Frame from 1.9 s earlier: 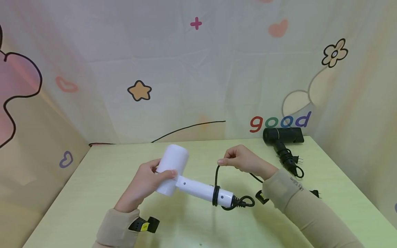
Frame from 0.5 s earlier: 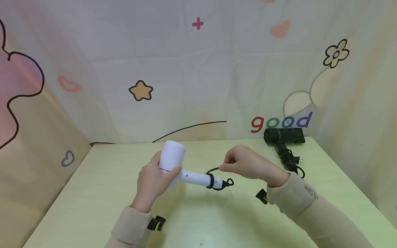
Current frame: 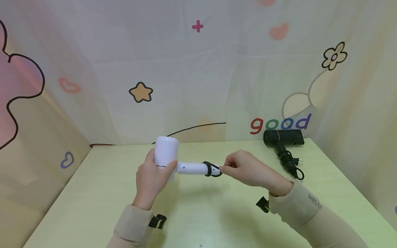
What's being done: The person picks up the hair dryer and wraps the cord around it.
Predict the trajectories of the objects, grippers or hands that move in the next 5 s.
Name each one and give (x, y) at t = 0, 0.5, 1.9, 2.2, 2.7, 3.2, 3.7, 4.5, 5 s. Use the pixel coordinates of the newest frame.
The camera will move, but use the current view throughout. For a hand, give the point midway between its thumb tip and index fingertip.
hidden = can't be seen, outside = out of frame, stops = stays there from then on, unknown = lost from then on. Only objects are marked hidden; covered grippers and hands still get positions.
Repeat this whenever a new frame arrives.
white hair dryer with black cord: (182, 168) (179, 159) (173, 152) (175, 152) (179, 154) (180, 155) (181, 156) (183, 167) (185, 176)
left hand: (171, 153) (165, 148) (158, 144) (160, 144) (164, 145) (165, 146) (167, 146) (172, 150) (178, 156)
right hand: (224, 171) (226, 173) (219, 181) (218, 176) (222, 174) (224, 170) (222, 162) (221, 156) (221, 152)

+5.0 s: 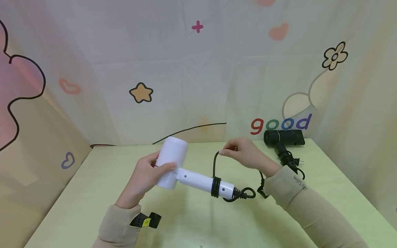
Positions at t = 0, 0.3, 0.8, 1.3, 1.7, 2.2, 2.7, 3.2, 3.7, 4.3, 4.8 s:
white hair dryer with black cord: (185, 176) (187, 180) (186, 178) (184, 170) (180, 162) (176, 156) (174, 152) (172, 149) (173, 147) (173, 148) (177, 149)
left hand: (178, 157) (180, 160) (179, 159) (175, 153) (169, 147) (165, 144) (160, 142) (157, 141) (158, 139) (158, 140) (162, 142)
right hand: (222, 152) (222, 151) (220, 152) (217, 158) (214, 161) (216, 165) (216, 174) (215, 180) (216, 182) (215, 176) (214, 170)

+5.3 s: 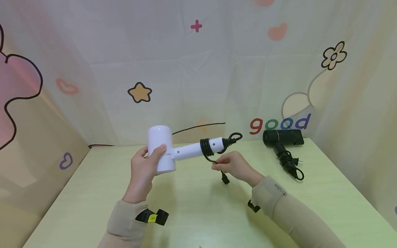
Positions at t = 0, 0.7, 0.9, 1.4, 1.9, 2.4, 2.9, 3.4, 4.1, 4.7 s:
white hair dryer with black cord: (179, 154) (185, 169) (187, 171) (191, 174) (187, 163) (185, 156) (185, 154) (182, 150) (183, 151) (184, 154)
left hand: (165, 144) (176, 152) (178, 153) (182, 153) (175, 146) (172, 141) (171, 140) (167, 138) (166, 139) (168, 143)
right hand: (213, 165) (218, 155) (220, 152) (222, 152) (219, 148) (219, 150) (219, 153) (217, 161) (213, 170) (212, 169)

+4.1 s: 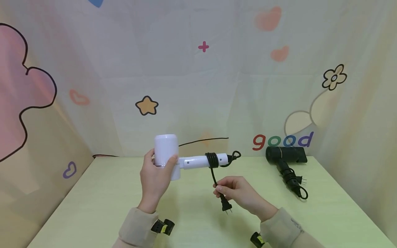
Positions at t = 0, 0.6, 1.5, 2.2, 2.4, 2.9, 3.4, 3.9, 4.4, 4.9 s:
white hair dryer with black cord: (187, 163) (188, 166) (189, 186) (195, 200) (195, 199) (195, 190) (196, 186) (207, 183) (242, 163) (252, 164)
left hand: (170, 150) (173, 154) (182, 166) (193, 175) (192, 173) (187, 166) (187, 164) (194, 163) (188, 170) (184, 175)

